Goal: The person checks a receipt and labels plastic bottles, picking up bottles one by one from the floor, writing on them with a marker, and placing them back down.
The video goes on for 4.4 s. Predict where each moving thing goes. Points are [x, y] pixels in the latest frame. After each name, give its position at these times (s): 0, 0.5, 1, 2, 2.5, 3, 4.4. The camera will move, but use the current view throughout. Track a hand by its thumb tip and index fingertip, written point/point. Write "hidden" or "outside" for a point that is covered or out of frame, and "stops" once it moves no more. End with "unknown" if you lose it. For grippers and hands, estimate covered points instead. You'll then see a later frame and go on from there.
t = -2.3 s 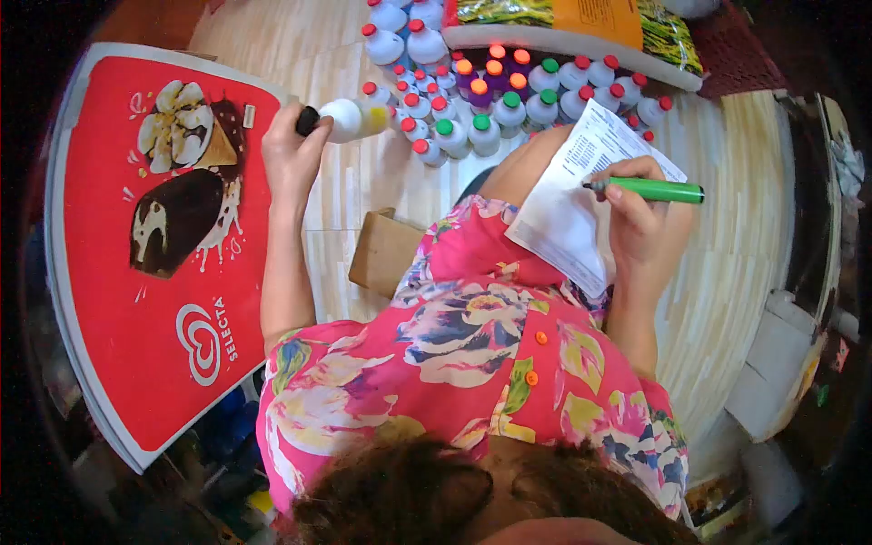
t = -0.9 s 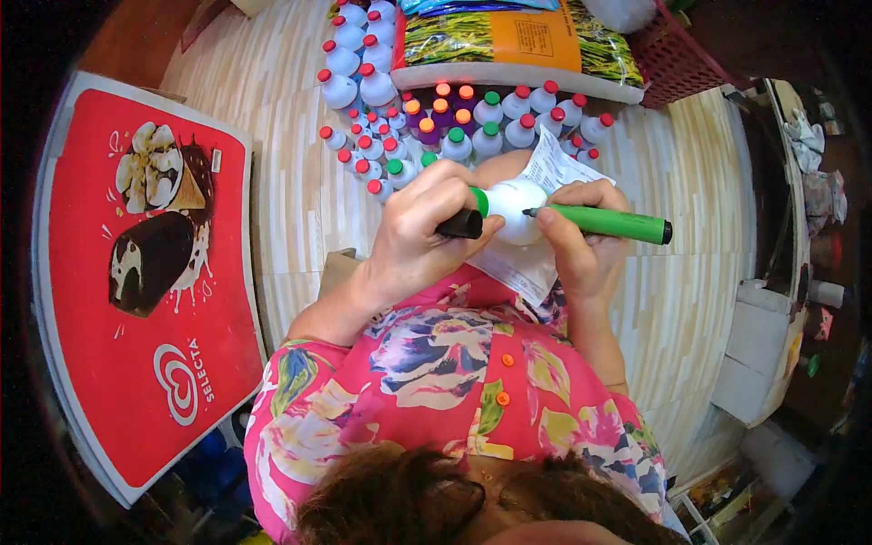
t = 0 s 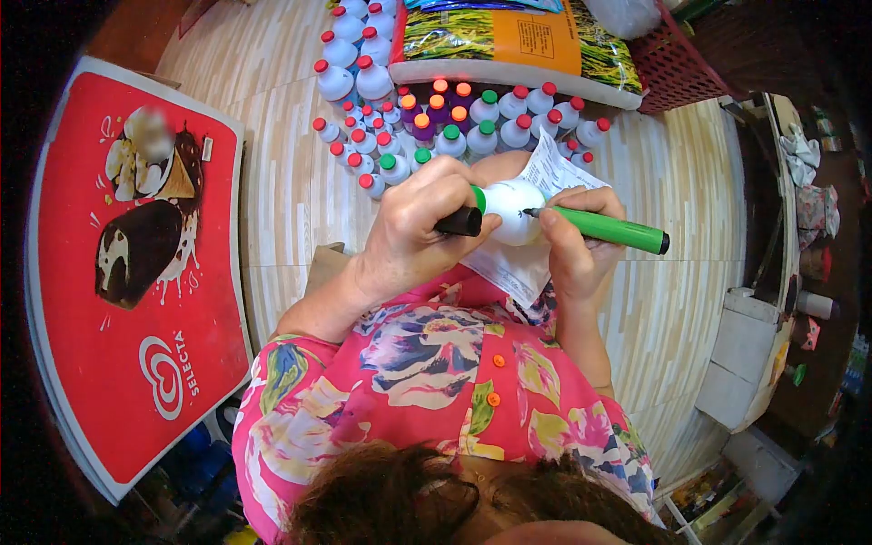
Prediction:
green marker: [605, 228] [605, 231] [642, 211] [575, 192] [567, 199] [580, 195] [600, 215]
black marker cap: [461, 221] [458, 220] [399, 212] [332, 166] [397, 153] [320, 135] [442, 214]
white bottle with green cap: [508, 211] [502, 211] [467, 219] [343, 184] stops
white bottle with green cap: [424, 159] [424, 159] [424, 159] [424, 159] [399, 174] [432, 147] [512, 198]
left hand: [491, 223]/[464, 211] [488, 222]/[460, 212] [449, 209]/[426, 193] [338, 175]/[329, 165] [400, 165]/[392, 151] [346, 139]/[330, 132] [482, 210]/[449, 205]
right hand: [544, 213]/[564, 208] [547, 214]/[566, 212] [631, 217]/[629, 199] [556, 199]/[555, 186] [536, 207]/[539, 194] [550, 201]/[551, 190] [534, 206]/[553, 200]

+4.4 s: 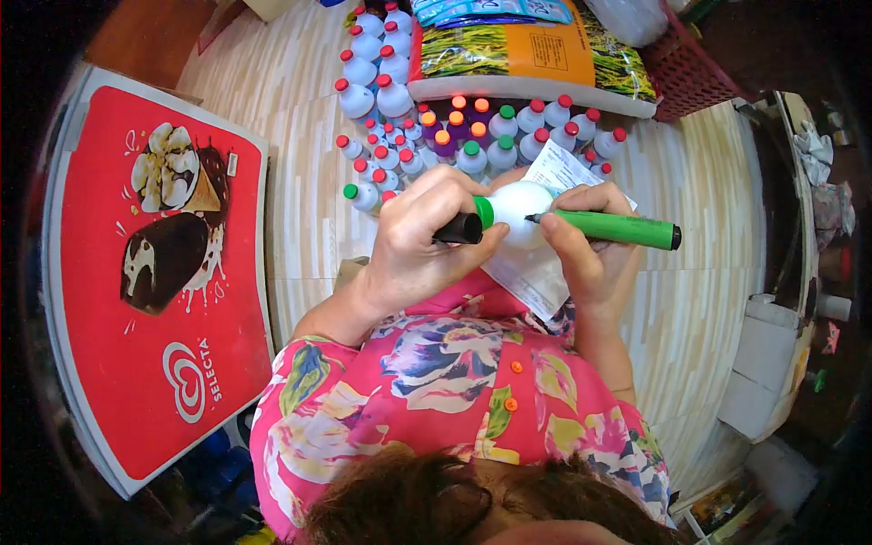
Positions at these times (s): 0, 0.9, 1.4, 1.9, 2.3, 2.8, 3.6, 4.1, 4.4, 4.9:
green marker: [610, 226] [612, 230] [645, 215] [624, 195] [614, 194] [597, 192] [614, 195] [620, 196] [612, 206] [610, 212]
black marker cap: [461, 229] [461, 229] [439, 222] [389, 143] [378, 129] [421, 168] [354, 155] [449, 210] [459, 213] [462, 213]
white bottle with green cap: [516, 214] [504, 213] [495, 215] [413, 170] [401, 164] [403, 166] stops
white bottle with green cap: [471, 158] [471, 158] [471, 158] [471, 158] [471, 158] [422, 188] [471, 152] [552, 180] [545, 180] [515, 178]
left hand: [498, 224]/[466, 220] [493, 224]/[463, 217] [480, 214]/[447, 210] [396, 148]/[383, 141] [393, 141]/[381, 130] [418, 181]/[414, 165] [395, 151]/[381, 139] [498, 204]/[462, 202] stops
right hand: [546, 220]/[565, 213] [550, 218]/[571, 212] [617, 213]/[618, 201] [611, 199]/[605, 186] [600, 198]/[595, 187] [572, 195]/[576, 189] [592, 196]/[592, 186] [568, 194]/[582, 183] [554, 198]/[574, 191] [549, 201]/[568, 197]

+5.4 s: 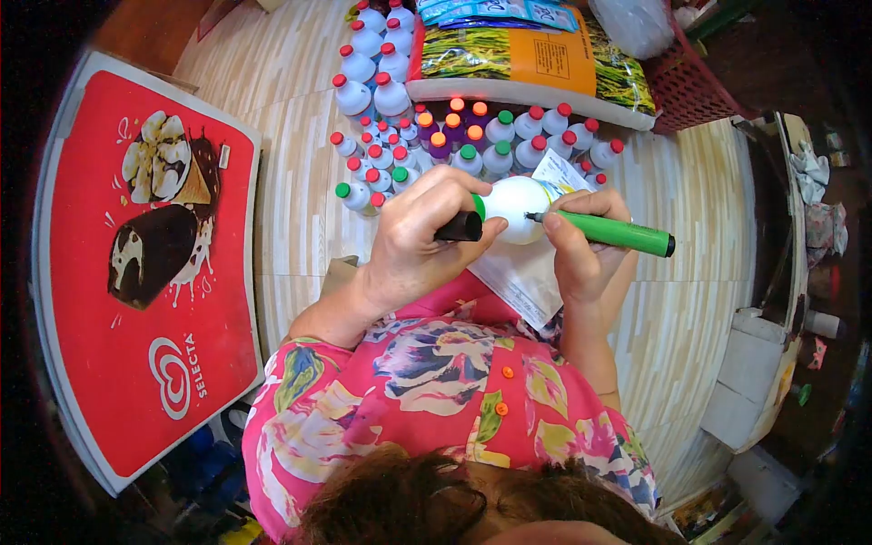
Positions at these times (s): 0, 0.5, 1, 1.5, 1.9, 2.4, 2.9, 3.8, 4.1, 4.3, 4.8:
green marker: [606, 230] [610, 228] [652, 224] [645, 236] [637, 234] [642, 240] [656, 243] [652, 241] [636, 239] stops
black marker cap: [461, 226] [457, 222] [377, 142] [437, 173] [441, 161] [487, 137] [546, 111] [515, 223] [515, 216] stops
paper receipt: [531, 255] [531, 255] [544, 254] [548, 257] [547, 257] [551, 255] [556, 247] [543, 250] stops
white bottle with green cap: [514, 210] [506, 209] [449, 189] [440, 186] [441, 168] [418, 175] stops
white bottle with red cap: [530, 151] [530, 151] [530, 151] [530, 151] [530, 151] [532, 155] [547, 142] [551, 216] stops
left hand: [496, 222]/[461, 220] [494, 218]/[460, 213] [412, 148]/[394, 139] [432, 181]/[431, 168] [436, 170]/[435, 158] [537, 148]/[530, 128] [548, 125]/[543, 111] [543, 226]/[531, 210] [542, 225]/[525, 210] [538, 222]/[518, 206] [535, 218]/[519, 199]
right hand: [550, 218]/[568, 210] [559, 214]/[576, 209] [643, 226]/[639, 212] [630, 236]/[630, 221] [619, 239]/[621, 222] [622, 246]/[624, 229] [628, 244]/[633, 230] [608, 224]/[619, 217] [584, 220]/[601, 212] [577, 221]/[595, 216] [583, 215]/[596, 218]

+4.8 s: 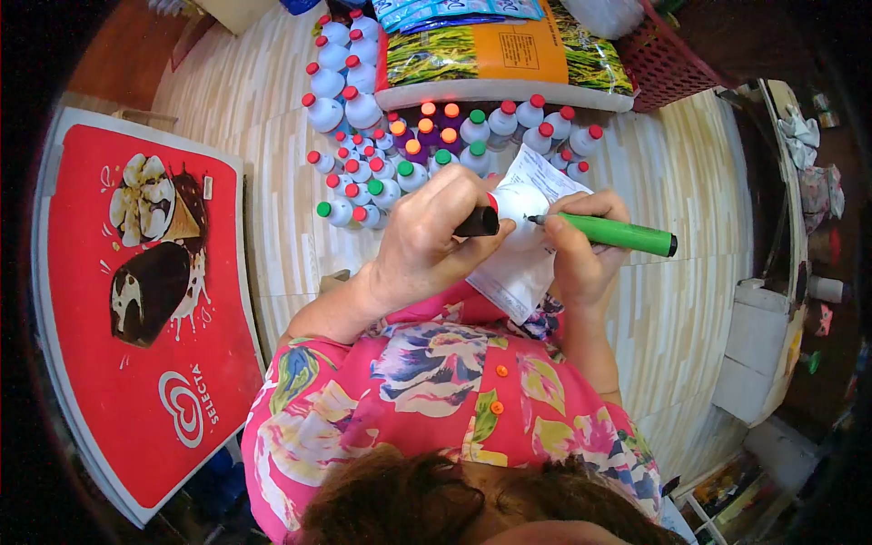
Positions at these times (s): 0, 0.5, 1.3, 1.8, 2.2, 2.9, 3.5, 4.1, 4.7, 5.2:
green marker: [608, 232] [605, 228] [629, 212] [603, 234] [593, 236] [592, 236] [676, 233] [643, 239] [626, 243] [625, 242]
black marker cap: [477, 221] [476, 216] [436, 179] [491, 91] [520, 129] [505, 121] [463, 101] [505, 226] [498, 230] [497, 228]
white bottle with red cap: [518, 215] [513, 207] [512, 195] [502, 124] [505, 149] stops
white bottle with red cap: [503, 119] [503, 119] [503, 119] [503, 119] [503, 119] [503, 123] [570, 120] [554, 229] [540, 231] [538, 227]
left hand: [501, 225]/[480, 209] [498, 222]/[477, 208] [484, 190]/[460, 172] [499, 102]/[488, 88] [515, 141]/[515, 123] [516, 122]/[515, 108] [521, 110]/[506, 84] [537, 240]/[515, 220] [522, 240]/[509, 211] [519, 237]/[507, 208]
right hand: [552, 215]/[567, 216] [547, 213]/[567, 212] [619, 220]/[612, 203] [570, 243]/[576, 226] [554, 245]/[561, 228] [550, 248]/[557, 233] [638, 225]/[651, 199] [591, 224]/[604, 217] [567, 228]/[584, 226] [568, 224]/[586, 221]

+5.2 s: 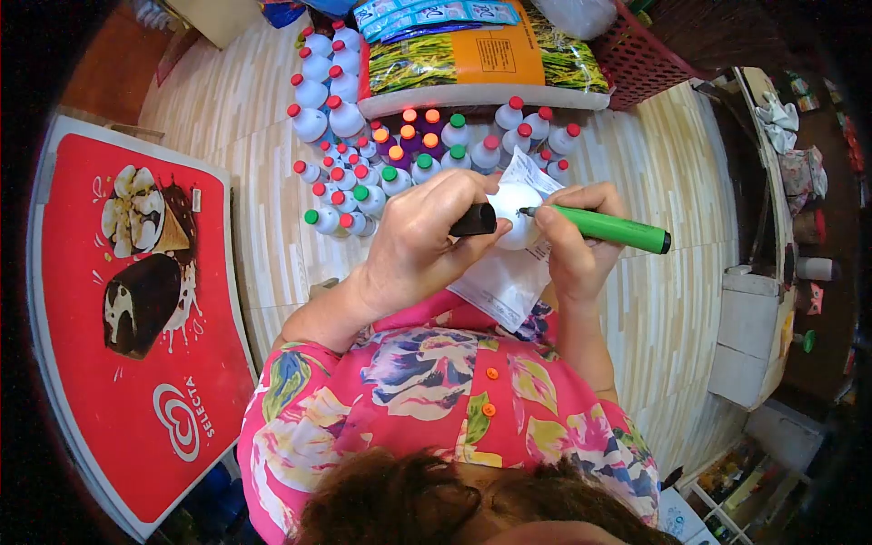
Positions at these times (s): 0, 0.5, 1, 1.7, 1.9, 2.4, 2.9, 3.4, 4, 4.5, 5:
green marker: [601, 226] [605, 227] [630, 203] [621, 210] [617, 211] [618, 206] [652, 219] [684, 241] [671, 265] stops
black marker cap: [474, 219] [471, 218] [448, 138] [500, 88] [501, 107] [525, 88] [565, 59] [556, 177] [563, 209] stops
paper receipt: [508, 262] [508, 262] [508, 262] [511, 234] [511, 231] [516, 224] [529, 244] stops
white bottle with red cap: [514, 215] [508, 210] [574, 170] [511, 109] [504, 119] stops
white bottle with red cap: [518, 139] [518, 139] [518, 139] [518, 139] [518, 139] [526, 146] [580, 109] [625, 220] [618, 227] [610, 224] [609, 224]
left hand: [497, 227]/[482, 198] [495, 228]/[482, 194] [498, 156]/[480, 124] [496, 99]/[494, 86] [491, 118]/[495, 108] [535, 145]/[537, 127] [571, 92]/[563, 76] [590, 210]/[585, 181] [589, 234]/[578, 209] [579, 235]/[571, 206] [582, 238]/[569, 210]
right hand: [543, 212]/[561, 209] [551, 209]/[569, 208] [624, 207]/[618, 199] [613, 222]/[607, 205] [608, 223]/[601, 206] [606, 213]/[599, 199] [625, 217]/[628, 197] [654, 221]/[660, 217] [626, 235]/[639, 236] [625, 240]/[638, 242] [628, 238]/[645, 242]

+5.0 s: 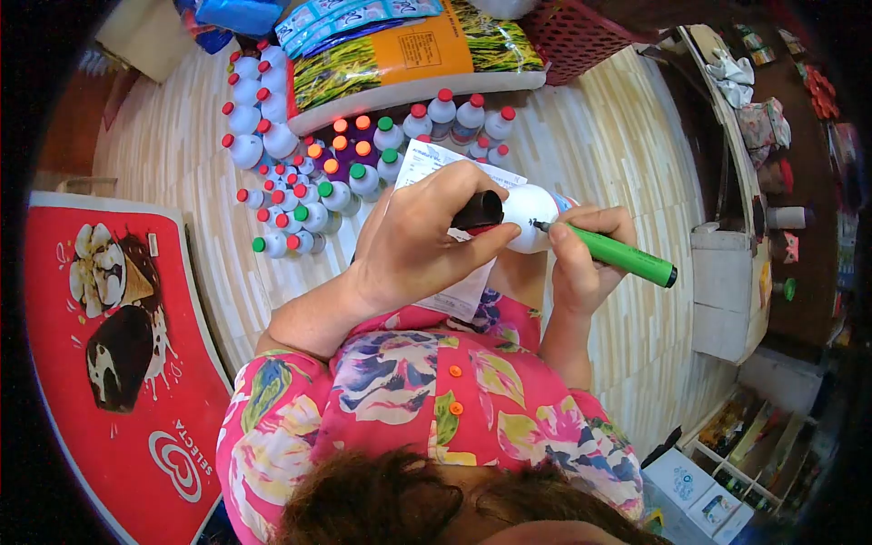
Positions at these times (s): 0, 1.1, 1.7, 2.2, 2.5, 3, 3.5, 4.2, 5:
green marker: [612, 252] [563, 232] [549, 230] [552, 216] [564, 207] [634, 228] [641, 236] [622, 240] [620, 247]
black marker cap: [480, 210] hidden [463, 125] [472, 115] [482, 105] [525, 64] [466, 124] [463, 180] [461, 182]
paper receipt: [458, 245] [445, 234] [444, 219] [442, 206] [446, 214] [483, 263] stops
white bottle with red cap: [527, 218] [464, 104] [449, 140] [456, 135] stops
white bottle with red cap: [441, 108] [441, 108] [441, 108] [442, 114] [446, 104] [573, 138] [546, 190] [535, 205] [531, 207]
left hand: [505, 234]/[481, 209] [471, 77]/[469, 58] [453, 136]/[457, 122] [453, 104]/[456, 95] [452, 76]/[454, 62] [562, 90]/[563, 53] [528, 175]/[508, 134] [516, 217]/[488, 180] [512, 217]/[490, 178]
right hand: [558, 226]/[579, 227] [550, 263]/[542, 235] [525, 265]/[522, 237] [540, 242]/[532, 219] [563, 227]/[546, 206] [634, 244]/[628, 222] [629, 241]/[626, 222] [566, 215]/[580, 213] [570, 220]/[588, 215]

